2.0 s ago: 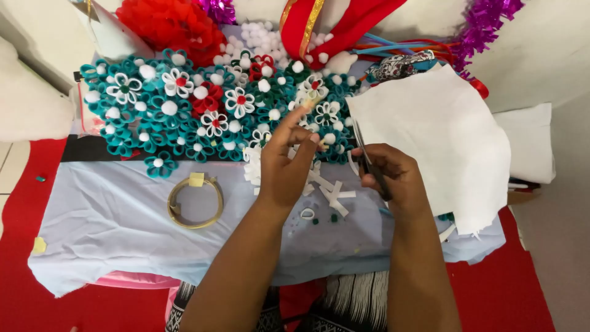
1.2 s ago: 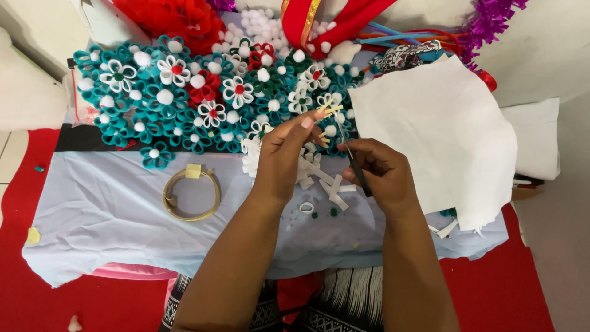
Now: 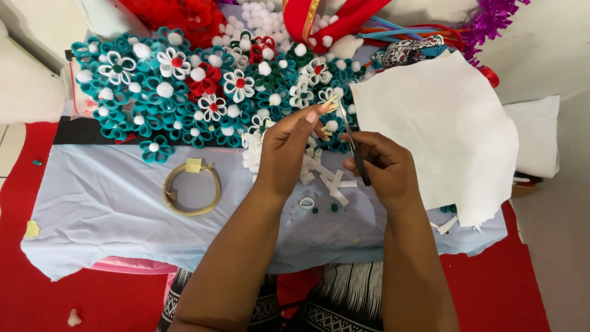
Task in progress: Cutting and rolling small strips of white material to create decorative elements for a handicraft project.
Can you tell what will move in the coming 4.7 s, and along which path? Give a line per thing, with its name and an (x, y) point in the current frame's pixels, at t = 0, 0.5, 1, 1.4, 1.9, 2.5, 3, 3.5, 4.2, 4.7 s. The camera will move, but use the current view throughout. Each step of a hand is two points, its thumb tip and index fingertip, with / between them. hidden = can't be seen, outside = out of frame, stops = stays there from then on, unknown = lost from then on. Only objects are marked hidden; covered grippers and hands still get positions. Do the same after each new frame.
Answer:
black-handled scissors: (354, 148) (345, 145) (335, 146) (332, 146) (333, 146) (335, 147) (339, 151) (323, 161) (354, 152) (367, 156)
yellow tape pieces: (329, 104) (329, 96) (327, 88) (328, 89) (329, 89) (330, 94) (333, 100) (331, 96) (322, 107) (330, 115)
left hand: (311, 114)/(329, 104) (294, 115)/(282, 72) (293, 115)/(281, 75) (293, 115)/(284, 76) (292, 115)/(286, 76) (285, 110)/(299, 80) (289, 111)/(310, 83) (284, 109)/(296, 79) (310, 112)/(321, 111) (319, 117)/(328, 117)
right hand: (344, 165)/(351, 140) (335, 162)/(342, 133) (327, 161)/(334, 136) (325, 159)/(332, 135) (327, 159)/(332, 134) (329, 159)/(326, 136) (329, 166)/(334, 135) (322, 181)/(317, 152) (345, 170)/(349, 146) (371, 176)/(364, 155)

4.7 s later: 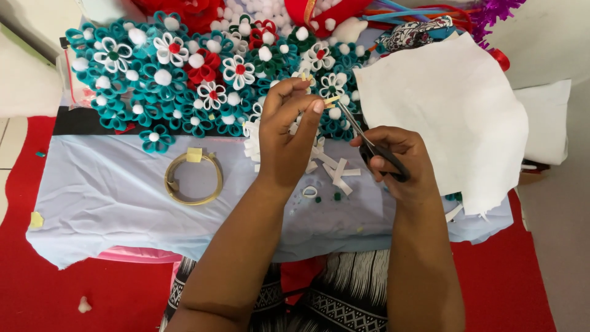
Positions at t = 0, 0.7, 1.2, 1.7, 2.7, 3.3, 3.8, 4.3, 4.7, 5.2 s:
black-handled scissors: (369, 144) (363, 145) (362, 145) (360, 142) (339, 135) (347, 141) (343, 146) (374, 154) (382, 178) (353, 176)
yellow tape pieces: (330, 101) (334, 103) (335, 104) (326, 101) (300, 70) (311, 77) (320, 83) (296, 82) (305, 88) (312, 93)
left hand: (319, 103)/(329, 103) (323, 104)/(331, 104) (324, 106)/(331, 106) (317, 103)/(328, 104) (292, 99)/(276, 63) (289, 105)/(287, 66) (291, 109)/(295, 71) (276, 103)/(277, 77) (298, 111)/(299, 88) (318, 116)/(313, 98)
right hand: (373, 164)/(366, 143) (362, 163)/(358, 143) (359, 161)/(358, 141) (352, 158)/(355, 134) (331, 155)/(340, 127) (346, 157)/(339, 134) (345, 161)/(332, 141) (363, 166)/(368, 136) (380, 191)/(369, 165) (324, 169)/(325, 158)

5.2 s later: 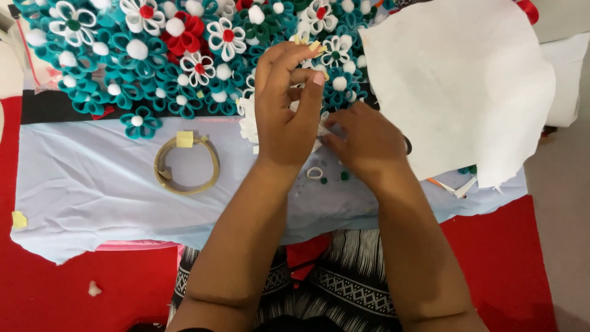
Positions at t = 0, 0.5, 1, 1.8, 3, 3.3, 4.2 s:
small white felt strip: hidden (357, 116) (354, 106) (352, 108) (335, 95) (342, 105) (335, 97)
yellow tape pieces: (315, 47) (326, 44) (323, 45) (346, 59) (330, 45) (345, 52) (335, 46)
left hand: (323, 78)/(317, 53) (331, 92)/(323, 48) (329, 90)/(325, 51) (337, 114)/(342, 66) (339, 98)/(327, 50) (345, 110)/(342, 56) (340, 102)/(331, 53)
right hand: (328, 138)/(329, 125) (360, 113)/(356, 107) (364, 104)/(360, 92) (359, 107)/(352, 77) (351, 100)/(346, 97) (367, 94)/(361, 78) (358, 102)/(357, 94)

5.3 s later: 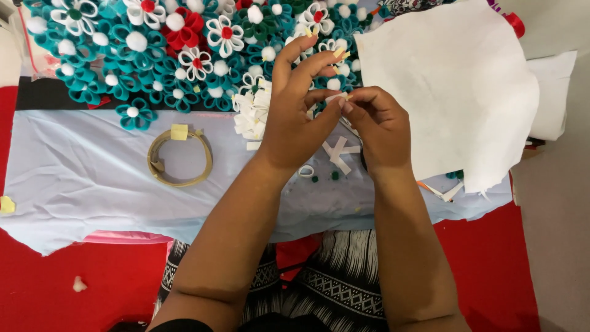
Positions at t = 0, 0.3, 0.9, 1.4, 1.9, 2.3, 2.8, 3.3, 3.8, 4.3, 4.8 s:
small white felt strip: (336, 98) (340, 98) (347, 106) (347, 101) (348, 106) (349, 102) (349, 101) (350, 100) (302, 110) (299, 108) hidden
yellow tape pieces: (341, 53) (338, 51) (348, 61) (347, 59) (355, 66) (346, 63) (348, 61) (270, 42) (215, 33) (243, 35) (283, 41)
left hand: (346, 101)/(339, 58) (342, 100)/(336, 57) (350, 107)/(343, 64) (345, 104)/(342, 64) (351, 105)/(350, 70) (345, 104)/(342, 65) (346, 104)/(342, 62) (290, 76)/(271, 40) (250, 67)/(216, 32) (267, 68)/(246, 36) (291, 74)/(282, 45)
right hand: (346, 106)/(348, 102) (348, 109)/(347, 102) (355, 103)/(348, 105) (348, 107)/(351, 101) (350, 109)/(353, 108) (357, 106)/(358, 105) (351, 108)/(352, 105) (350, 105)/(355, 102) (305, 116)/(310, 112) (310, 117)/(311, 108) (345, 137)/(340, 130)

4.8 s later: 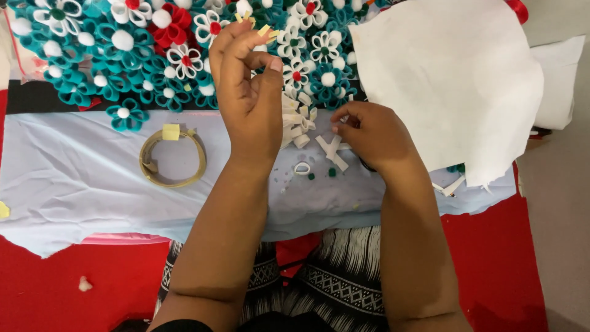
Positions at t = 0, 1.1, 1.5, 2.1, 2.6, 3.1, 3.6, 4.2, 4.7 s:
small white felt strip: (334, 145) hidden hidden (333, 147) (350, 117) (351, 103) (352, 103) (342, 102) (336, 92)
yellow tape pieces: (268, 32) (289, 41) (292, 41) (295, 43) (321, 48) (344, 55) (333, 50) (326, 44) (321, 44)
left hand: (278, 67)/(267, 37) (290, 69)/(288, 47) (292, 69)/(289, 46) (298, 71)/(296, 49) (317, 89)/(322, 55) (352, 114)/(340, 62) (349, 107)/(330, 53) (343, 99)/(322, 47) (332, 93)/(320, 49)
right hand: (338, 130)/(334, 123) (323, 137)/(328, 134) (307, 138)/(312, 129) (334, 141)/(355, 150) (366, 98)/(363, 97) (360, 86)/(362, 85) (355, 89)/(360, 87) (351, 95)/(351, 91) (351, 97)/(346, 87)

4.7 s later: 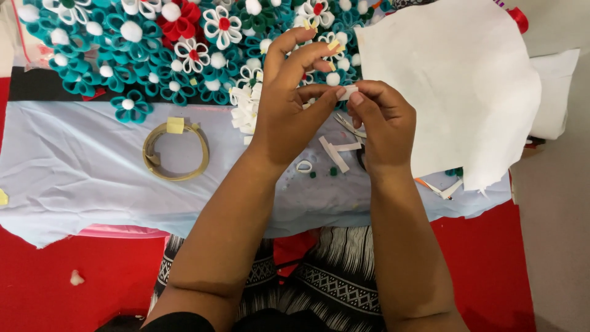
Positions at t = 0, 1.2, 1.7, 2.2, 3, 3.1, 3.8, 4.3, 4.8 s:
small white felt strip: (348, 92) (309, 60) (311, 61) (313, 61) (313, 60) (313, 60) (314, 61) (316, 61) (334, 79)
yellow tape pieces: (335, 45) (272, 28) (277, 29) (280, 29) (282, 29) (282, 28) (283, 29) (286, 29) (314, 37)
left hand: (342, 94)/(333, 50) (304, 68)/(270, 30) (302, 71)/(272, 33) (307, 70)/(275, 33) (308, 69)/(278, 33) (307, 69)/(277, 32) (309, 69)/(279, 33) (310, 71)/(281, 34) (327, 82)/(319, 44)
right hand: (359, 98)/(354, 89) (332, 121)/(320, 116) (337, 118)/(325, 109) (330, 117)/(318, 106) (333, 116)/(318, 108) (331, 117)/(316, 107) (345, 112)/(329, 103) (339, 117)/(326, 111) (359, 93)/(356, 83)

